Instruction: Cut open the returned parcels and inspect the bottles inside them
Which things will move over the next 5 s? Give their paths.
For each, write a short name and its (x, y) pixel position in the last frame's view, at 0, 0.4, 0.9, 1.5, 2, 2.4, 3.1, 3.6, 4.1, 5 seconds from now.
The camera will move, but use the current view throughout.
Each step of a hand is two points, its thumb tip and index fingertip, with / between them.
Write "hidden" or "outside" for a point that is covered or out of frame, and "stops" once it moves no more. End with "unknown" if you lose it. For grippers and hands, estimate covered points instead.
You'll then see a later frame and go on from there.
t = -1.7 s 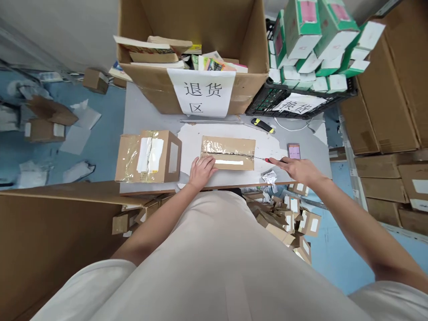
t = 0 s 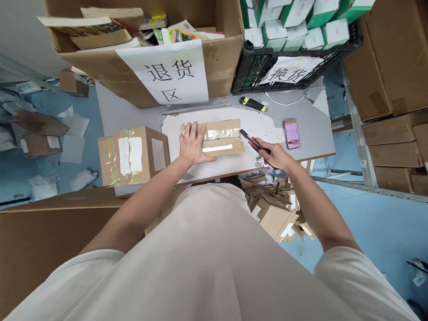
red and black utility knife: (256, 154) (254, 155) (255, 163) (234, 135) (242, 154) (240, 164) (252, 135) (250, 146) (255, 146) (265, 158)
left hand: (216, 160)/(205, 127) (217, 160)/(205, 127) (216, 161)/(206, 128) (199, 153)/(197, 141) (198, 141)/(190, 124) (198, 123)/(193, 114) (208, 153)/(200, 123) unknown

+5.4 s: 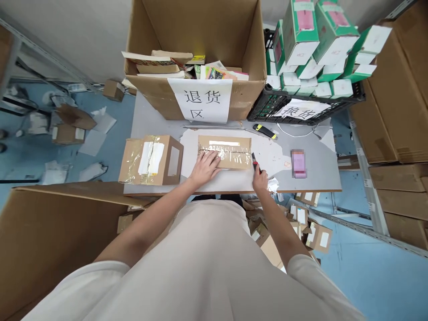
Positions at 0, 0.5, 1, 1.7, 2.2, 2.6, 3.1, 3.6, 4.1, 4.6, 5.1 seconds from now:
small flat cardboard parcel: (225, 152) (223, 152) (224, 149) (224, 149) (226, 152) (227, 152) (227, 152) (228, 150) (226, 149) (225, 145) (225, 129)
green and white product box: hidden hidden (219, 149) (219, 149) (219, 149) (219, 149) (219, 149) (217, 149) (221, 143) (223, 136) (221, 177)
left hand: (220, 169)/(222, 158) (217, 169)/(221, 163) (217, 170)/(220, 160) (200, 165)/(203, 134) (202, 156)/(203, 136) (224, 165)/(221, 162) (215, 170)/(201, 145) (214, 170)/(202, 146) (214, 169)/(210, 155) (216, 164)/(210, 148) (215, 146)/(206, 122)
right hand: (256, 176)/(259, 164) (235, 152)/(234, 141) (238, 127)/(237, 125) (247, 162)/(244, 158) (247, 176)/(239, 169) (234, 157)/(230, 152) (250, 155)/(255, 143) (238, 148)/(236, 146) (234, 147)/(236, 135) (231, 141)/(234, 129) (229, 183)/(229, 172)

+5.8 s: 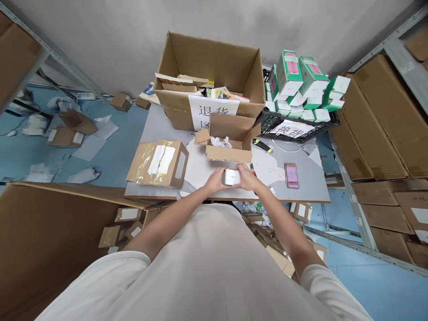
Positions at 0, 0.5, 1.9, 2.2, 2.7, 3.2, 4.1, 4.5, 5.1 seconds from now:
green and white product box: (231, 177) (233, 180) (233, 176) (232, 178) (230, 176) (236, 189) stops
light blue bottle: hidden hidden (233, 173) (233, 174) (240, 171) (243, 162) (244, 156) (243, 153) (246, 153)
left hand: (233, 187)/(229, 170) (226, 189)/(226, 168) (237, 183)/(228, 165) (237, 184)/(230, 167) (238, 185)/(230, 166) (231, 185)/(227, 162) (225, 177)/(224, 169) (233, 182)/(225, 170) (234, 179)/(226, 165)
right hand: (231, 185)/(234, 171) (239, 191)/(235, 189) (238, 178)/(236, 170) (227, 178)/(232, 172) (243, 174)/(249, 164) (260, 154)/(258, 145) (267, 136)/(257, 125) (262, 132)/(264, 129) (263, 135)/(264, 126)

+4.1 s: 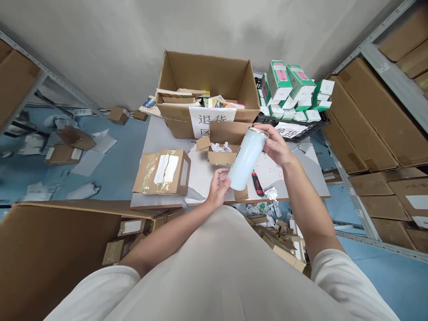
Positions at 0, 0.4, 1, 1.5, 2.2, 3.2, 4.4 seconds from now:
green and white product box: (240, 193) (240, 193) (240, 193) (240, 193) (239, 187) (232, 182) (237, 183)
light blue bottle: (247, 159) (245, 157) (247, 155) (251, 157) (251, 165) (247, 176) hidden
left hand: (231, 179)/(228, 172) (238, 184)/(229, 173) (239, 181)/(229, 169) (231, 177)/(237, 175) (239, 187)/(233, 173) (238, 188)/(233, 173) (233, 190)/(237, 173)
right hand: (266, 140)/(255, 130) (261, 136)/(261, 133) (262, 139)/(261, 130) (273, 140)/(264, 131) (268, 154)/(266, 147) (255, 178)/(255, 167) (246, 190)/(240, 178)

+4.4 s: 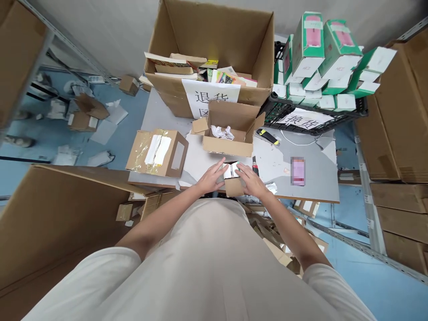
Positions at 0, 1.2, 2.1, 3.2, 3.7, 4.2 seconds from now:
green and white product box: (231, 175) (230, 172) (228, 172) outside (393, 16) (378, 29)
left hand: (224, 182)/(230, 166) (228, 182)/(227, 161) (222, 181)/(228, 167) (212, 177)/(212, 174) unknown
right hand: (239, 185)/(233, 172) (234, 165)/(229, 163) (228, 183)/(229, 172) outside (388, 21)/(419, 7) (363, 38)/(391, 27)

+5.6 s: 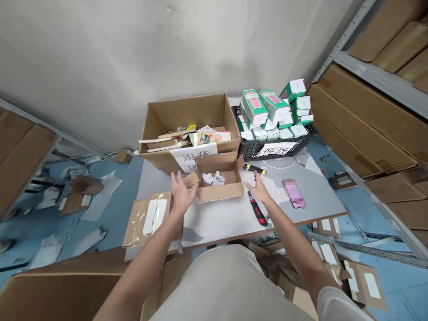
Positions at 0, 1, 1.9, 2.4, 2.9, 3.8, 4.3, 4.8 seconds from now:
small flat cardboard parcel: (219, 180) (218, 210) (266, 233) (308, 273) outside (337, 278) (325, 319) (325, 319)
crumpled white packing paper: (213, 178) (214, 204) hidden hidden (273, 205) (273, 205) (273, 205) (289, 224)
crumpled white paper scrap: (276, 221) (276, 221) (276, 221) (276, 221) (276, 221) (276, 221) (276, 221) (295, 241)
left hand: (199, 182)/(184, 171) (197, 227)/(196, 219) (237, 263)/(228, 227) (290, 282)/(283, 244) unknown
right hand: (245, 181)/(251, 170) (235, 227)/(237, 212) (271, 285)/(323, 283) (331, 320)/(350, 305) outside (340, 304)/(340, 293) (301, 273)/(305, 262) (300, 247)/(302, 245)

